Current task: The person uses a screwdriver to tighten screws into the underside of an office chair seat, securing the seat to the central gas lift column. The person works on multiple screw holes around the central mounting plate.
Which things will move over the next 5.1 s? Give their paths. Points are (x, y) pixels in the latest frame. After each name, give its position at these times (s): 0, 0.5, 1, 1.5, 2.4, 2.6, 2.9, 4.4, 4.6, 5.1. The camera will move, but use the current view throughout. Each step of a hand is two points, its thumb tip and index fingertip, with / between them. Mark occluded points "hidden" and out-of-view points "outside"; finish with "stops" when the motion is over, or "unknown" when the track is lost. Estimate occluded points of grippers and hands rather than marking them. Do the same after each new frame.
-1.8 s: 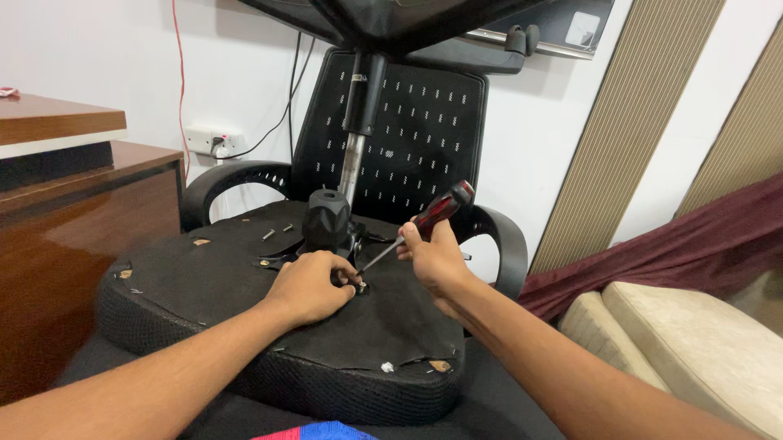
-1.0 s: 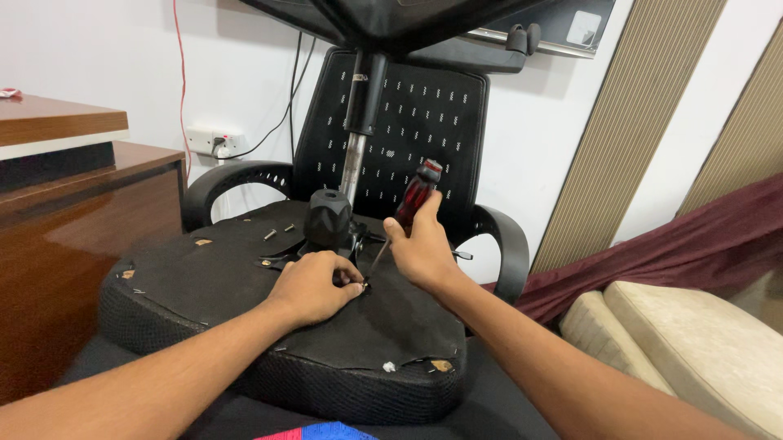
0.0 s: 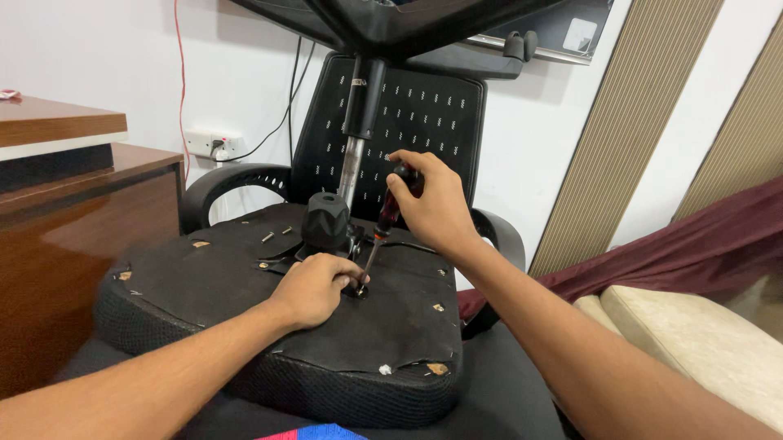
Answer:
red and black screwdriver: (384, 225) (369, 222) (380, 225) (395, 229) (375, 222) (374, 218) (371, 204) (376, 203) (380, 199) (381, 221)
left hand: (350, 277)/(364, 277) (349, 290)/(357, 281) (354, 295)/(360, 278) (357, 292)/(363, 282) (384, 260)/(363, 258) (391, 223)/(365, 194) (388, 199)/(372, 158) (395, 196)/(372, 156) (395, 192)/(379, 149) (393, 185)/(377, 163)
right hand: (391, 179)/(393, 157) (360, 187)/(358, 159) (390, 171)/(386, 151) (403, 188)/(407, 178) (387, 169)/(373, 146) (390, 171)/(379, 150) (385, 172)/(372, 150) (388, 169)/(384, 152) (396, 172)/(383, 155) (386, 169)/(377, 157)

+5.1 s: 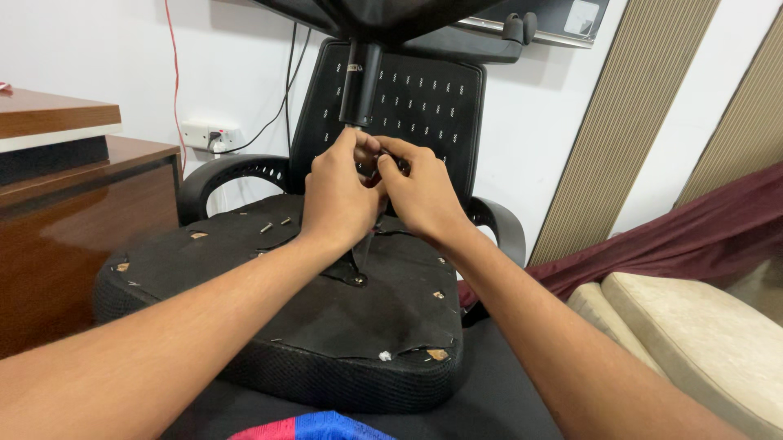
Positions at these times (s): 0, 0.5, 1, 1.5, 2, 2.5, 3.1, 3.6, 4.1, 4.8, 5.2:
red and black screwdriver: (379, 210) (378, 213) (371, 216) (377, 216) (409, 206) (406, 262) (409, 276) (414, 223) (411, 220) stops
left hand: (391, 173)/(374, 151) (386, 173)/(382, 152) (384, 176)/(363, 149) (384, 175)/(387, 155) (354, 281)/(347, 272) (368, 282)/(351, 283) (364, 277)/(354, 280) (359, 280)/(354, 281) (363, 280)/(355, 284) (362, 279)/(357, 281) (351, 278)/(351, 281)
right hand: (383, 157)/(374, 145) (378, 156)/(376, 143) (373, 156)/(368, 142) (374, 158)/(376, 146) (429, 156)/(438, 162) (433, 240)/(448, 250) (428, 277)/(443, 268) (438, 190)/(449, 184) (426, 183)/(438, 175) stops

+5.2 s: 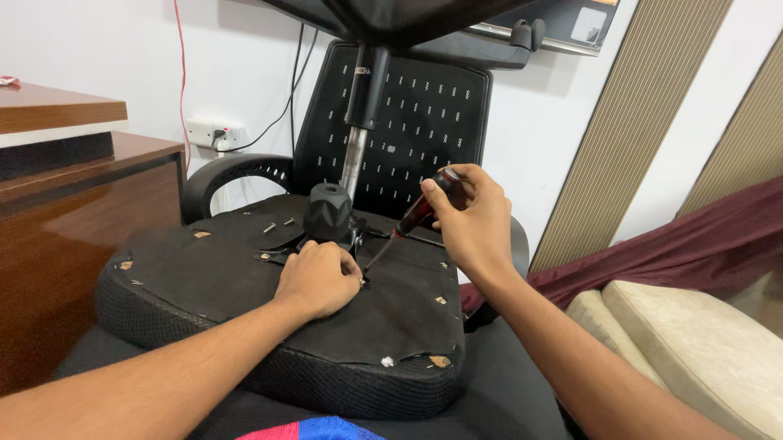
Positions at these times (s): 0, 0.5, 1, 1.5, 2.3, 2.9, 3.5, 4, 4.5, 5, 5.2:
red and black screwdriver: (409, 221) (404, 225) (403, 225) (387, 214) (384, 212) (379, 209) (376, 213) (374, 216) (380, 215) stops
left hand: (353, 280)/(353, 283) (351, 280)/(354, 282) (352, 281)/(355, 283) (366, 283)/(356, 280) (363, 283)/(356, 279) (403, 196)/(380, 170) (388, 188)/(382, 178) (383, 191)/(390, 194) (391, 173)/(378, 170) (389, 185)/(392, 186) (390, 180)/(403, 183)
right hand: (427, 183)/(437, 178) (419, 185)/(430, 180) (416, 187)/(426, 171) (401, 157)/(393, 147) (394, 167)/(385, 147) (395, 158)/(382, 147) (377, 159)/(374, 147) (381, 152)/(376, 140) (386, 158)/(383, 145) (386, 162)/(390, 157) (395, 158)/(390, 148)

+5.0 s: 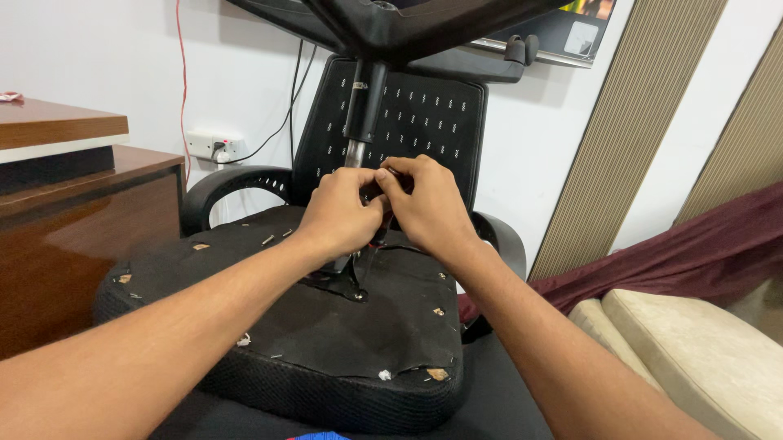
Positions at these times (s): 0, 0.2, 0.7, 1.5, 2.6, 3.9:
left hand: (387, 197)/(390, 198) (388, 192)/(401, 195) (386, 203)/(370, 188) (391, 201)/(394, 203) (396, 196)/(383, 191) (342, 284)/(354, 267)
right hand: (384, 174)/(388, 169) (393, 170)/(387, 160) (378, 169)/(377, 156) (370, 169)/(376, 172) (389, 170)/(387, 166) (390, 201)/(415, 180)

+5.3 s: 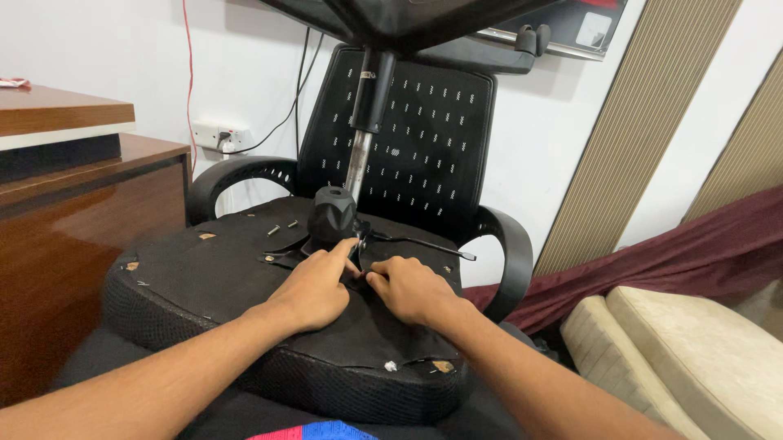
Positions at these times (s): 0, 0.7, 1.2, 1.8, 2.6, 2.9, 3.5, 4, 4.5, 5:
red and black screwdriver: hidden hidden (427, 311) (429, 315) (432, 312) (422, 294) (432, 282) (429, 282) (434, 285) (438, 278)
left hand: (335, 286)/(353, 242) (335, 286)/(358, 247) (366, 286)/(357, 275) (372, 284)/(359, 285) (369, 288)/(354, 287) (372, 287)/(358, 287) (371, 285)/(359, 289) (368, 284)/(363, 288) (364, 282)/(367, 273) (366, 284)/(358, 285)
right hand: (372, 276)/(373, 275) (374, 279)/(374, 281) (399, 260)/(396, 296) (401, 258)/(398, 292) (430, 268)/(414, 283) (451, 269)/(434, 276) (457, 264)/(482, 266) (456, 265)/(473, 266) (465, 266)/(468, 270) (484, 269)/(461, 271)

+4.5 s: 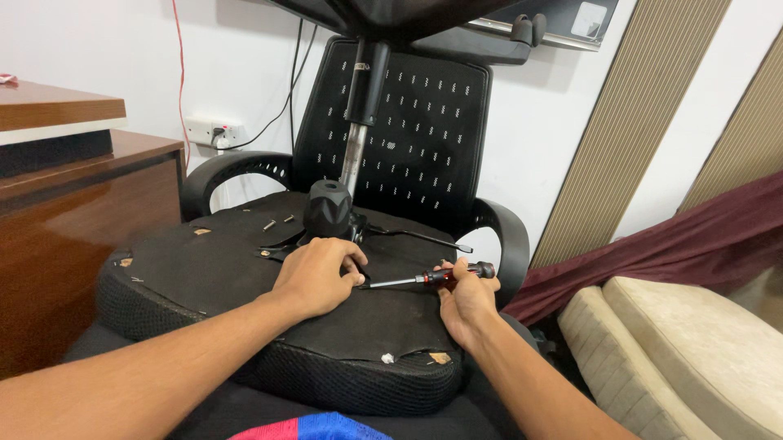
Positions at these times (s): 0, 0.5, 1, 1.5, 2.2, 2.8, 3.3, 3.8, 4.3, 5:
red and black screwdriver: (431, 277) (435, 271) (435, 308) (429, 313) (427, 313) (430, 309) (430, 304) (430, 280) (403, 280) (418, 312)
left hand: (360, 276)/(363, 267) (363, 278)/(354, 279) (350, 274)/(352, 277) (356, 283)/(352, 283) (357, 282)/(354, 281) (361, 283)/(356, 283) (362, 284)/(360, 276) (386, 307)/(379, 298) (284, 252)/(286, 248) (289, 237)/(284, 228)
right hand: (462, 259)/(465, 262) (481, 261)/(458, 263) (405, 261)/(416, 276) (381, 285)/(370, 281) (377, 290)/(364, 282) (398, 269)/(399, 274) (428, 252)/(414, 265) (470, 247)/(443, 261) (424, 247)/(411, 270) (394, 258)/(401, 273)

